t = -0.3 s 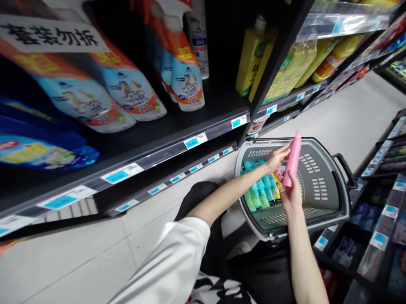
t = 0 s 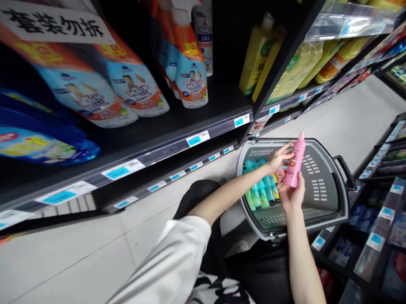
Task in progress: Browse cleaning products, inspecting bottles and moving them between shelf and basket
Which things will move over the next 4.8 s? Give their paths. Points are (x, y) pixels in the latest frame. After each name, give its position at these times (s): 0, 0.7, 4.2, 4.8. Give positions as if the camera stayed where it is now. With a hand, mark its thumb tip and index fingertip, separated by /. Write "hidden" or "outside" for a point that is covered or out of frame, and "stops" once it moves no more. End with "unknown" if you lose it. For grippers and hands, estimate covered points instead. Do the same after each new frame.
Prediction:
pink spray bottle: (295, 163) (294, 164) (260, 200) (211, 208)
left hand: (295, 155)/(296, 144) (301, 159)/(300, 151) (241, 198)/(250, 184) (215, 205)/(213, 195)
right hand: (299, 170)/(287, 168) (294, 169)/(290, 167) (240, 221)/(245, 220) (214, 227)/(215, 211)

